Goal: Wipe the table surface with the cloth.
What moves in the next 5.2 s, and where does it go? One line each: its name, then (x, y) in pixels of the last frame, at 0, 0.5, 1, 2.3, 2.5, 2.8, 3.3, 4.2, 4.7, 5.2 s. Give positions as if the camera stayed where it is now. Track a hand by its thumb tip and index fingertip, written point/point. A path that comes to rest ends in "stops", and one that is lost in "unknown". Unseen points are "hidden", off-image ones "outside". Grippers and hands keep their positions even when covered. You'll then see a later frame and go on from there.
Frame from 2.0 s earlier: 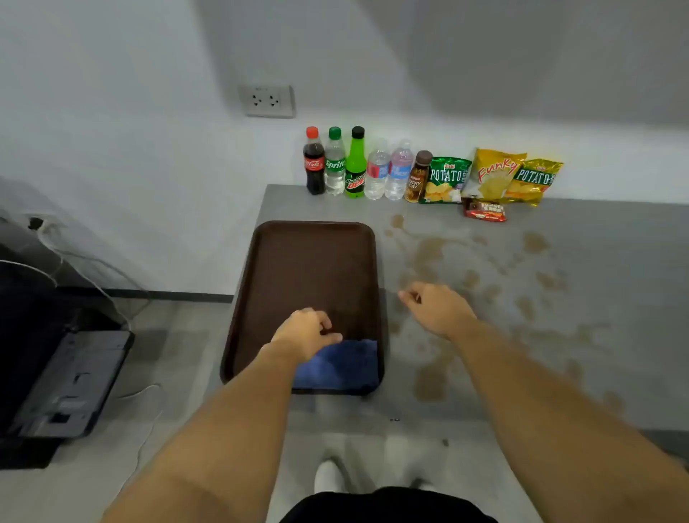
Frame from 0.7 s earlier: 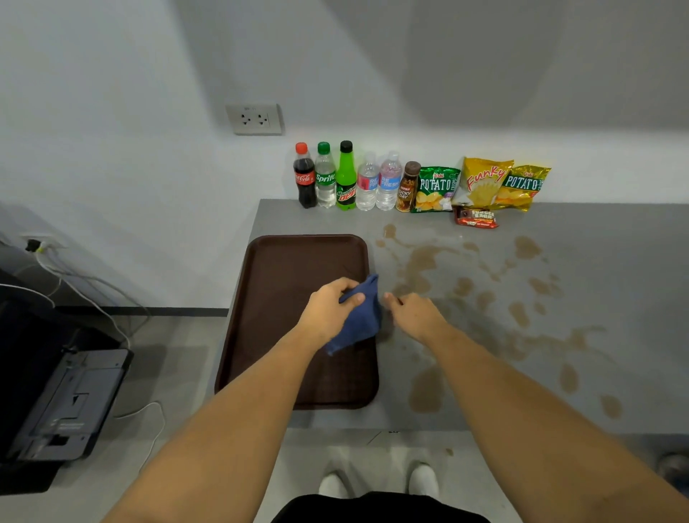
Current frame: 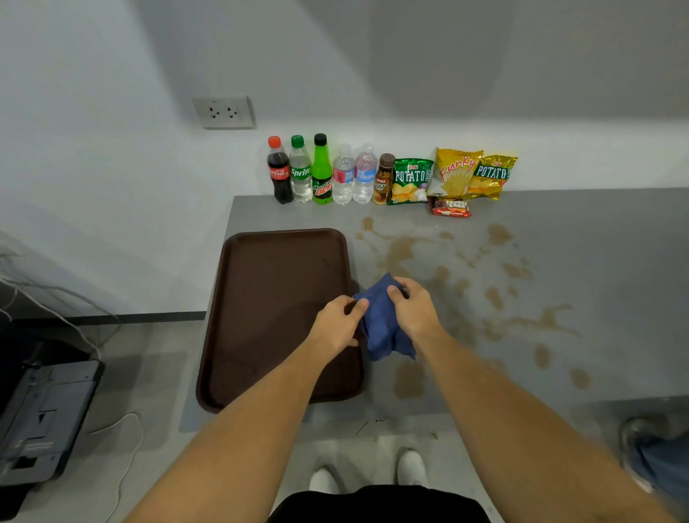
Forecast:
blue cloth: (383, 317) (402, 360) (399, 362) (415, 352) (410, 330) (463, 324) (448, 351) (471, 363) (475, 314) (476, 349)
left hand: (362, 299)/(361, 305) (336, 306)/(341, 322) (345, 298)/(344, 311) (368, 290)/(368, 308) (372, 296)/(371, 314) (385, 300)/(381, 316) (398, 306)/(394, 319) (416, 328)/(406, 304) stops
right hand: (393, 286)/(393, 280) (406, 333)/(411, 319) (394, 356)/(396, 328) (399, 346)/(405, 319) (395, 326)/(395, 300) (449, 319)/(451, 293) (433, 344)/(439, 317) (454, 357)/(465, 330) (460, 311)/(464, 286) (459, 347)/(460, 318)

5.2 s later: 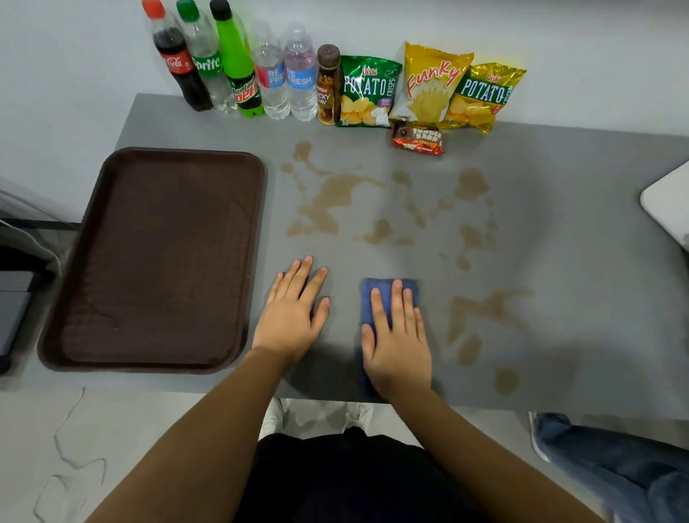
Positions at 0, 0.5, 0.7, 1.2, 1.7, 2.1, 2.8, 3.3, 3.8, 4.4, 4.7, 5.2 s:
blue cloth: (390, 332) (411, 279) (426, 299) (404, 308) (459, 327) (434, 326) (482, 347) (499, 304) (497, 359) (540, 319) (541, 357) (496, 321)
right hand: (371, 327)/(383, 292) (393, 272)/(406, 241) (410, 290)/(427, 259) (386, 298)/(404, 265) (444, 317)/(460, 287) (416, 318)/(431, 285) (467, 335)/(490, 308) (482, 294)/(499, 264) (479, 349)/(502, 320) (524, 310)/(535, 279) (525, 348)/(545, 318) (480, 314)/(489, 281)

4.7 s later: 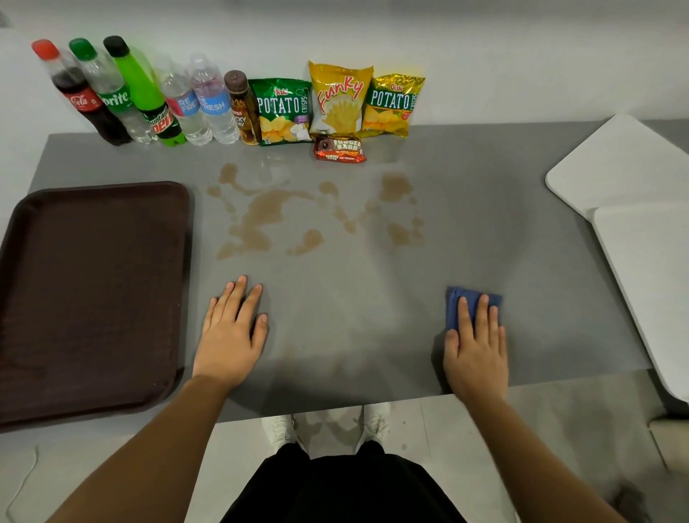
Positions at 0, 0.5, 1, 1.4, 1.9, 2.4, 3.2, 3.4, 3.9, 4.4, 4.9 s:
blue cloth: (472, 339) (428, 312) (472, 340) (354, 351) (376, 296) (305, 352) (278, 319) (272, 320) (234, 346) (271, 272) (237, 295)
left hand: (259, 317)/(254, 286) (258, 318)/(253, 288) (258, 317)/(253, 287) (258, 316)/(253, 287) (259, 318)/(254, 288) (249, 308)/(245, 289) (273, 299)/(264, 283) (296, 304)/(274, 278) (257, 335)/(234, 306) (292, 263)/(274, 235) (259, 288)/(238, 261)
right hand: (456, 332)/(472, 302) (412, 308)/(418, 275) (455, 333)/(470, 303) (334, 350)/(341, 313) (359, 296)/(365, 262) (288, 360)/(291, 322) (306, 296)/(313, 263) (318, 288)/(328, 256) (328, 289)/(346, 261) (327, 288)/(344, 255) (329, 288)/(345, 255)

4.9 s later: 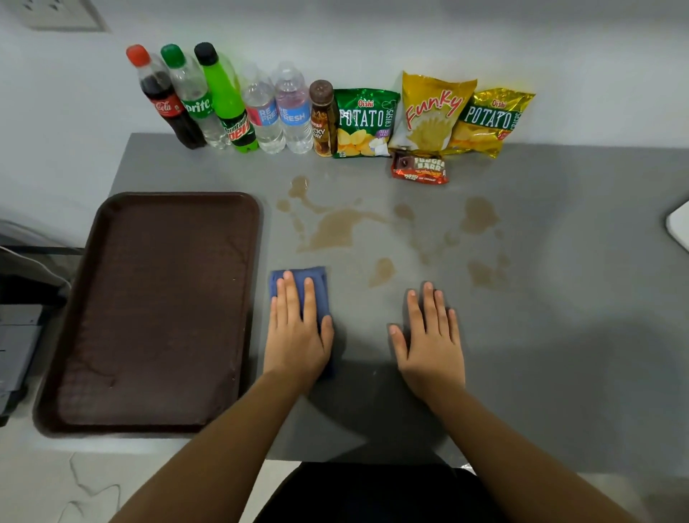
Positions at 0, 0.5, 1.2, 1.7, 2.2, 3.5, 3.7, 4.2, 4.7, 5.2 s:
blue cloth: (300, 322) (361, 283) (326, 236) (324, 284) (298, 204) (341, 276) (306, 291) (347, 252) (356, 268) (377, 253)
left hand: (323, 318)/(303, 285) (383, 284)/(371, 247) (346, 232)/(332, 200) (347, 285)/(327, 249) (315, 198)/(293, 172) (362, 271)/(347, 236) (328, 289)/(309, 255) (369, 245)/(350, 211) (317, 254)/(303, 230) (314, 261)/(300, 235)
right hand: (398, 328)/(418, 292) (397, 327)/(418, 291) (396, 327)/(418, 291) (396, 329)/(418, 293) (396, 327)/(417, 291) (397, 328)/(417, 293) (396, 329)/(417, 293) (397, 328)/(418, 292) (369, 292)/(384, 266) (357, 235)/(363, 207)

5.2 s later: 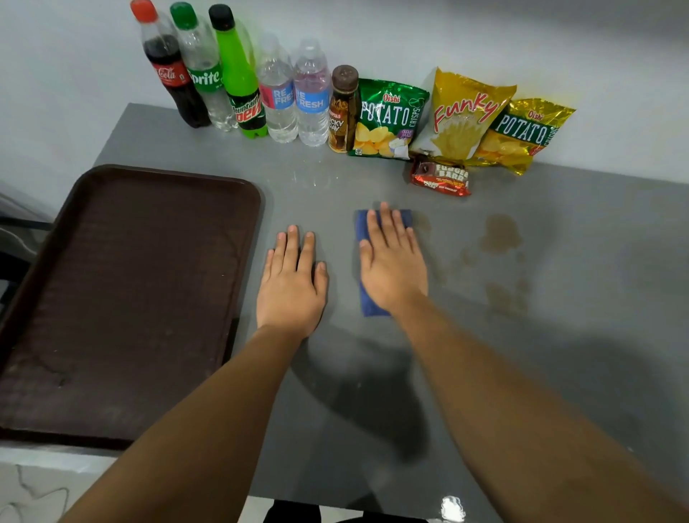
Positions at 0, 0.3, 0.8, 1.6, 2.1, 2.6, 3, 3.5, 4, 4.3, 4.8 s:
blue cloth: (386, 262) (447, 273) (387, 308) (444, 372) (442, 283) (459, 344) (467, 266) (483, 316) (479, 263) (512, 256) (478, 326)
right hand: (367, 240)/(376, 210) (433, 254)/(447, 226) (368, 289)/(382, 254) (426, 353)/(446, 320) (421, 266)/(437, 235) (437, 323)/(464, 294) (447, 247)/(463, 218) (463, 295)/(489, 267) (462, 244)/(473, 215) (495, 236)/(505, 209) (459, 306)/(480, 275)

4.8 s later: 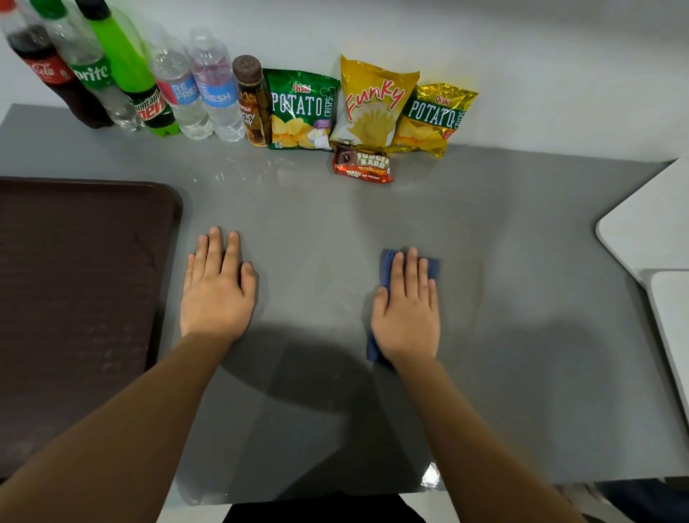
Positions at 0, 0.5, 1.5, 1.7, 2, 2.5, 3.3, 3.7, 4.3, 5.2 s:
blue cloth: (405, 307) (470, 267) (487, 300) (484, 345) (401, 359) (485, 322) (445, 319) (459, 384) (374, 311) (308, 352)
left hand: (243, 265)/(227, 235) (242, 265)/(227, 235) (240, 266)/(225, 235) (242, 265)/(226, 234) (241, 266)/(226, 236) (241, 266)/(225, 236) (242, 266)/(227, 237) (243, 273)/(234, 261) (251, 326)/(242, 346) (203, 329)/(190, 367)
right hand: (385, 290)/(404, 259) (454, 252)/(472, 225) (473, 283)/(497, 258) (470, 328)/(498, 303) (384, 339)/(408, 305) (468, 306)/(491, 279) (427, 302)/(446, 270) (440, 363)/(462, 330) (352, 301)/(359, 263) (284, 345)/(289, 301)

